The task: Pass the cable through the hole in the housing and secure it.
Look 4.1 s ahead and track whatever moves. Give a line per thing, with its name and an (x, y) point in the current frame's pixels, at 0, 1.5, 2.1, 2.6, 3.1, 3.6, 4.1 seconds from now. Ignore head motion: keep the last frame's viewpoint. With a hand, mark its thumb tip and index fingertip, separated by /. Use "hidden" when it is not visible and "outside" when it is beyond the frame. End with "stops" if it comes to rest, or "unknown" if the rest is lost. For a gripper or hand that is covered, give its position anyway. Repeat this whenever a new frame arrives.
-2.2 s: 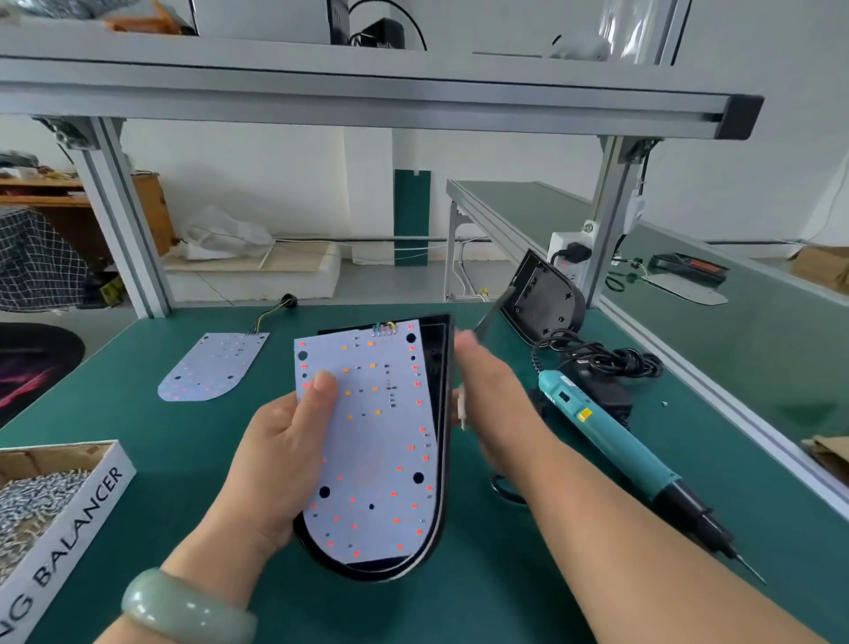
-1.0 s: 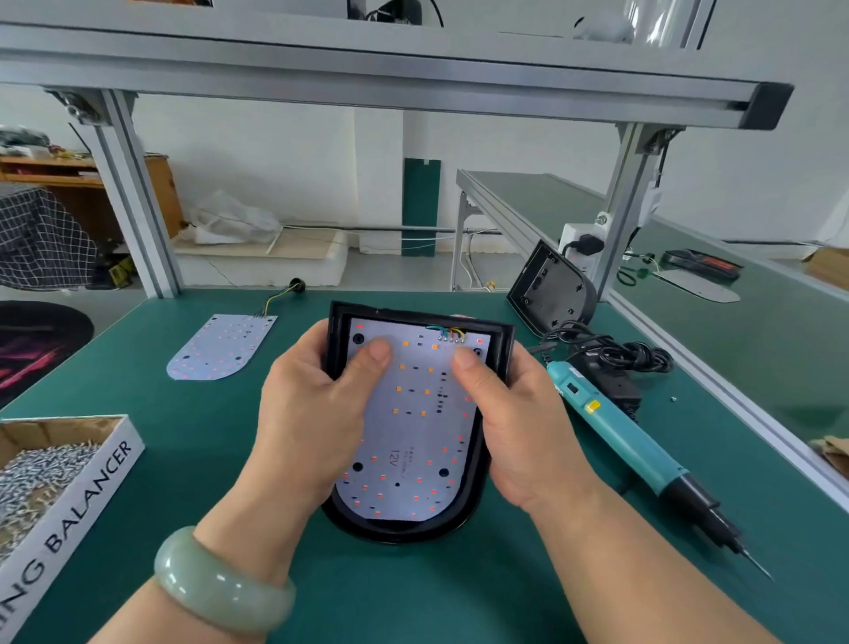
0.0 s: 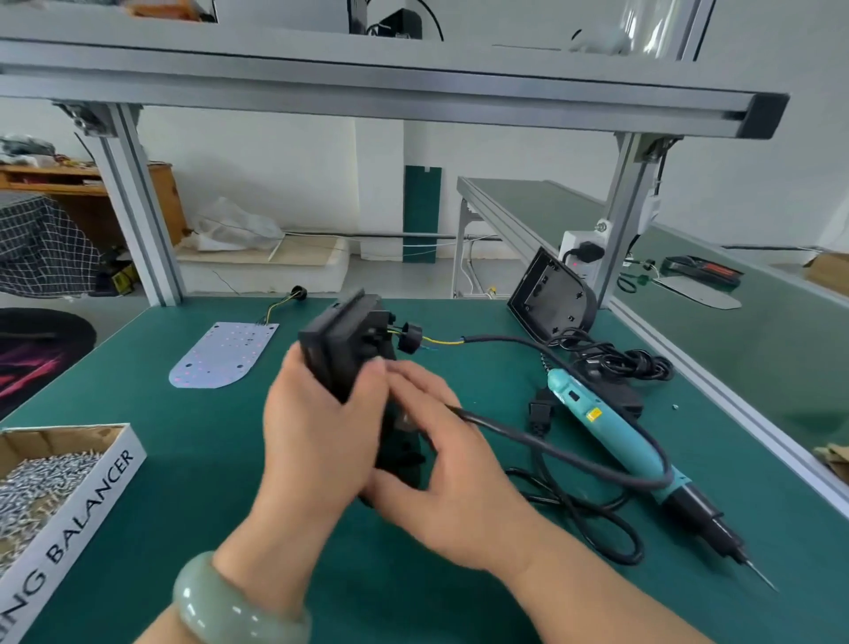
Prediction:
black plastic lamp housing: (358, 365) (371, 341) (370, 340) (410, 357) (425, 368) (404, 360) (410, 370)
left hand: (375, 353)/(359, 350) (391, 359)/(427, 385) (345, 330)/(345, 356) (409, 397)/(391, 390) (421, 408)/(446, 410) (410, 407)/(390, 409) (405, 419)/(437, 411)
right hand: (361, 466)/(360, 385) (383, 407)/(398, 437) (439, 411)/(417, 411) (457, 357)/(445, 352) (456, 375)/(441, 364) (445, 369)/(444, 353) (453, 374)/(424, 353)

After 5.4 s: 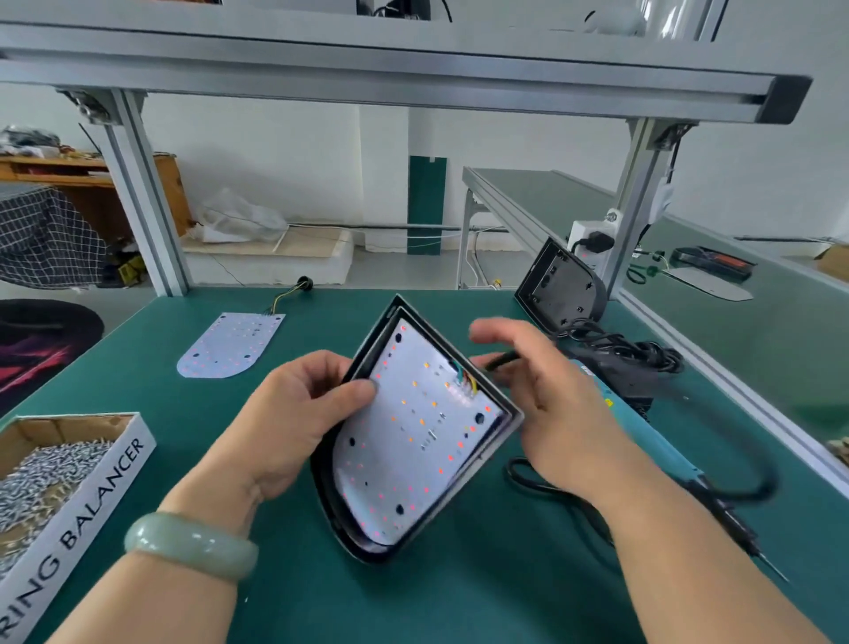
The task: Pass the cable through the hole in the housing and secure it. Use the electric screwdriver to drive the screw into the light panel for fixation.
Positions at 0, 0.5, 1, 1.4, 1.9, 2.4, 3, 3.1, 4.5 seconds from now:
white wired LED light panel: (411, 432) (331, 375) (359, 394) (371, 362) (396, 402) (417, 461) (424, 465) (425, 464) (454, 408)
black plastic lamp housing: (411, 429) (331, 372) (359, 393) (370, 359) (396, 404) (420, 460) (425, 462) (426, 462) (493, 461)
teal electric screwdriver: (659, 451) (659, 451) (659, 451) (659, 451) (659, 451) (659, 451) (659, 451) (659, 451) (612, 368)
left hand: (383, 396)/(367, 393) (306, 384)/(320, 386) (320, 376)/(335, 387) (335, 374)/(351, 367) (352, 403)/(368, 403) (372, 420)/(375, 440) (96, 401)/(83, 421) unknown
right hand: (505, 373)/(463, 353) (506, 394)/(490, 401) (445, 396)/(453, 353) (426, 437)/(438, 370) (497, 439)/(493, 417) (500, 388)/(479, 400) (447, 414)/(480, 353) (453, 408)/(494, 349) (612, 316)/(593, 308)

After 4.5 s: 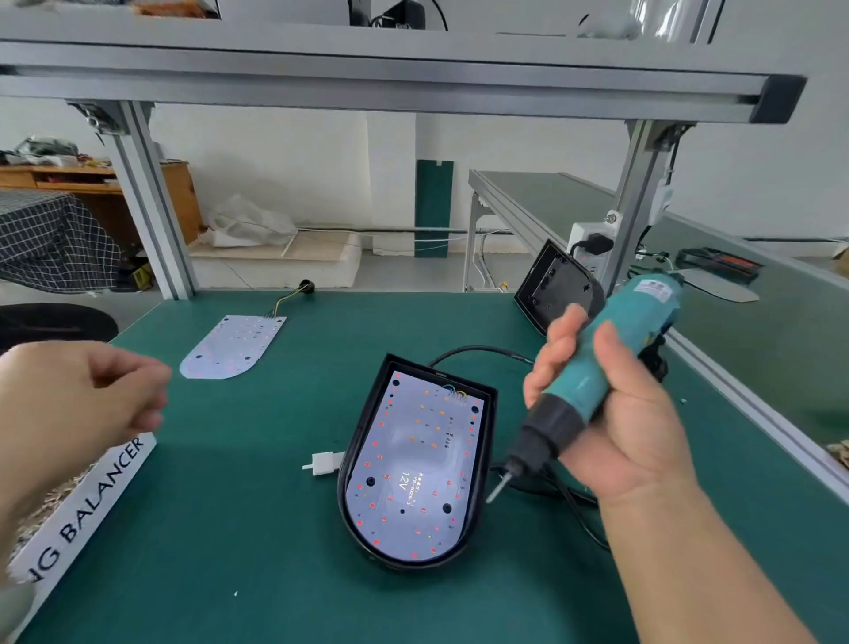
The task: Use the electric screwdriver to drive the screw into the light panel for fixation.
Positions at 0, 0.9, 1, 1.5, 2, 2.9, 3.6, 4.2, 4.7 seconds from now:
teal electric screwdriver: (594, 369) (648, 394) (644, 395) (640, 395) (637, 395) (644, 396) (645, 363) (555, 302) (587, 307)
left hand: (162, 370)/(167, 370) (443, 423)/(460, 447) (450, 423)/(464, 447) (457, 423)/(467, 456) (457, 430)/(471, 451) (484, 425)/(465, 396) (430, 439)/(383, 426) stops
right hand: (593, 317)/(576, 309) (651, 328)/(651, 352) (654, 329)/(650, 350) (644, 333)/(639, 357) (641, 335)/(633, 353) (649, 335)/(639, 352) (596, 323)/(608, 335) (492, 293)/(516, 310) (521, 292)/(536, 297)

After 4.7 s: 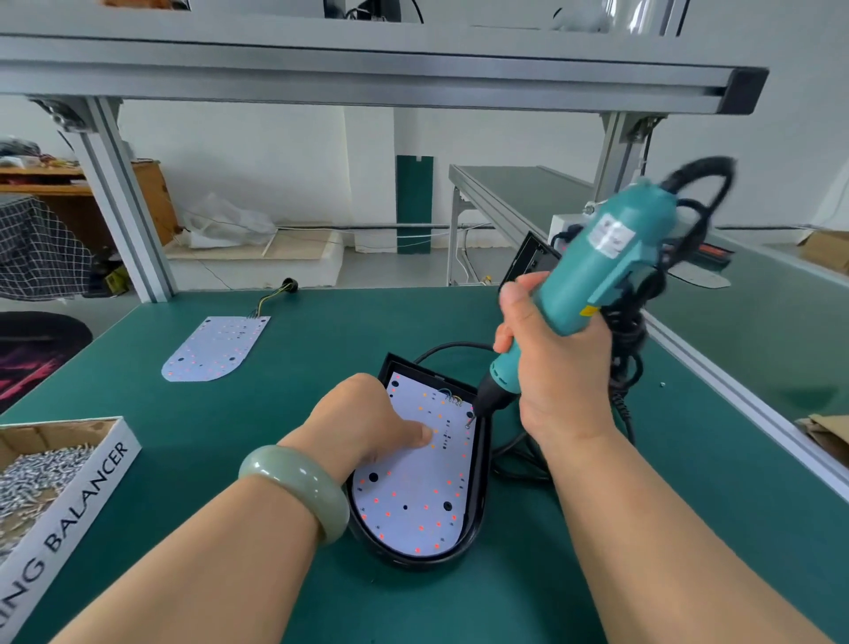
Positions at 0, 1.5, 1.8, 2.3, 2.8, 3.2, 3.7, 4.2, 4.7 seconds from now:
teal electric screwdriver: (570, 295) (658, 360) (646, 360) (618, 363) (613, 365) (616, 362) (595, 367) (550, 356) (527, 348)
small silver screw: hidden hidden hidden (436, 407) (440, 406) (444, 409) (423, 450) (414, 499) (407, 508)
left hand: (424, 429)/(374, 416) (124, 349)/(135, 330) (333, 375)/(353, 369) (417, 398)/(433, 415) (424, 397)/(444, 407) (427, 402)/(443, 408) (378, 422)/(353, 410) (389, 455)/(359, 464) (389, 455)/(360, 456)
right hand: (506, 283)/(521, 287) (625, 309)/(627, 327) (621, 309)/(622, 328) (621, 302)/(613, 330) (624, 301)/(612, 326) (618, 301)/(612, 328) (564, 311)/(574, 337) (493, 332)/(505, 347) (439, 347)/(465, 378)

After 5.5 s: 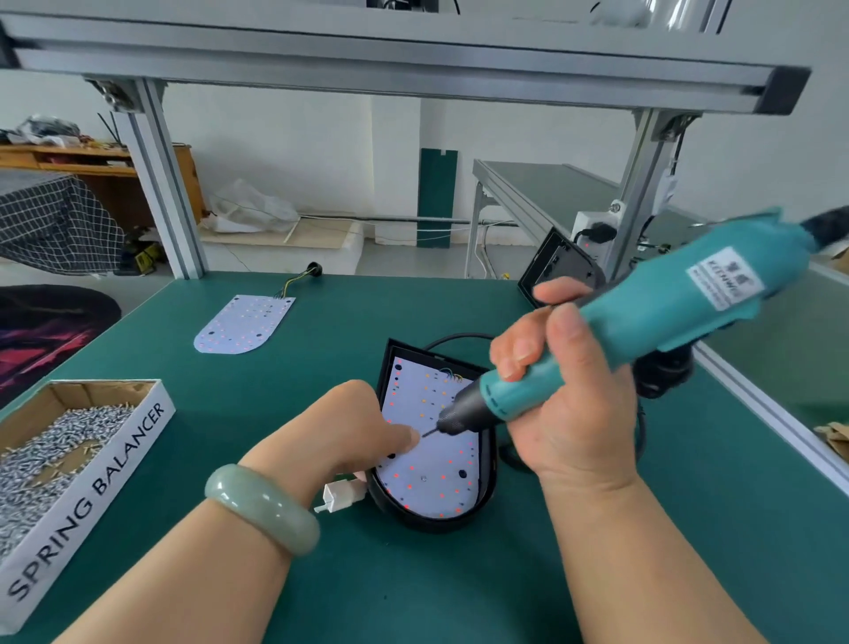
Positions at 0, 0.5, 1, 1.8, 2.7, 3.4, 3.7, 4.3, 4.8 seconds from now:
teal electric screwdriver: (617, 327) (631, 349) (629, 356) (648, 357) (642, 359) (633, 339) (552, 302) (516, 266) (477, 249)
small silver screw: hidden hidden hidden (457, 383) (465, 379) (445, 380) (401, 378) (399, 376) (395, 374)
right hand: (528, 307)/(531, 296) (592, 302)/(594, 316) (598, 302)/(598, 320) (652, 298)/(637, 314) (649, 297)/(633, 314) (607, 283)/(607, 306) (515, 262)/(524, 279) (468, 244)/(476, 258) (416, 244)/(435, 260)

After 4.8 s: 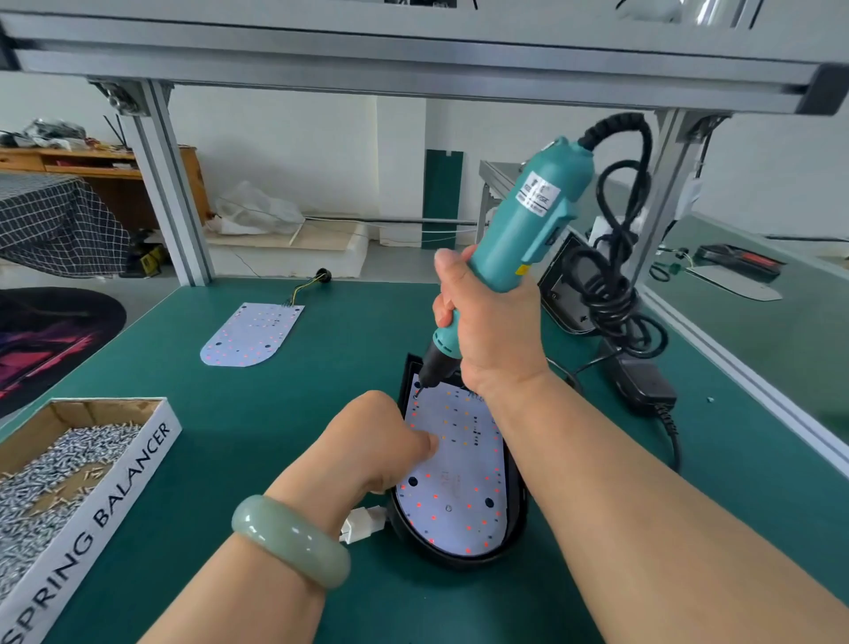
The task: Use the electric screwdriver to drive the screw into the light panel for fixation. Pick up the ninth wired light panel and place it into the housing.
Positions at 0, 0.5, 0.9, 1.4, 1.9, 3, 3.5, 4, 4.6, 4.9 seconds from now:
white wired LED light panel: (454, 462) (454, 462) (454, 462) (454, 462) (458, 440) hidden hidden hidden hidden hidden
black plastic lamp housing: (456, 461) (456, 461) (456, 461) (456, 461) (463, 439) hidden hidden hidden hidden hidden
teal electric screwdriver: (504, 260) (570, 257) (690, 389) (665, 446) (665, 446) (665, 446) (665, 446) (665, 446) (665, 446) hidden
black plastic lamp housing: (570, 285) (570, 285) (570, 285) (570, 285) (570, 285) (570, 285) (570, 285) (570, 285) (565, 271) (473, 306)
left hand: (426, 436)/(395, 437) (424, 438)/(403, 449) (425, 437)/(405, 444) (416, 438)/(405, 454) (442, 398)/(437, 420) unknown
right hand: (438, 255)/(460, 272) (513, 216)/(531, 234) (661, 376)/(657, 372) (549, 436)/(532, 458) (482, 416)/(467, 409) unknown

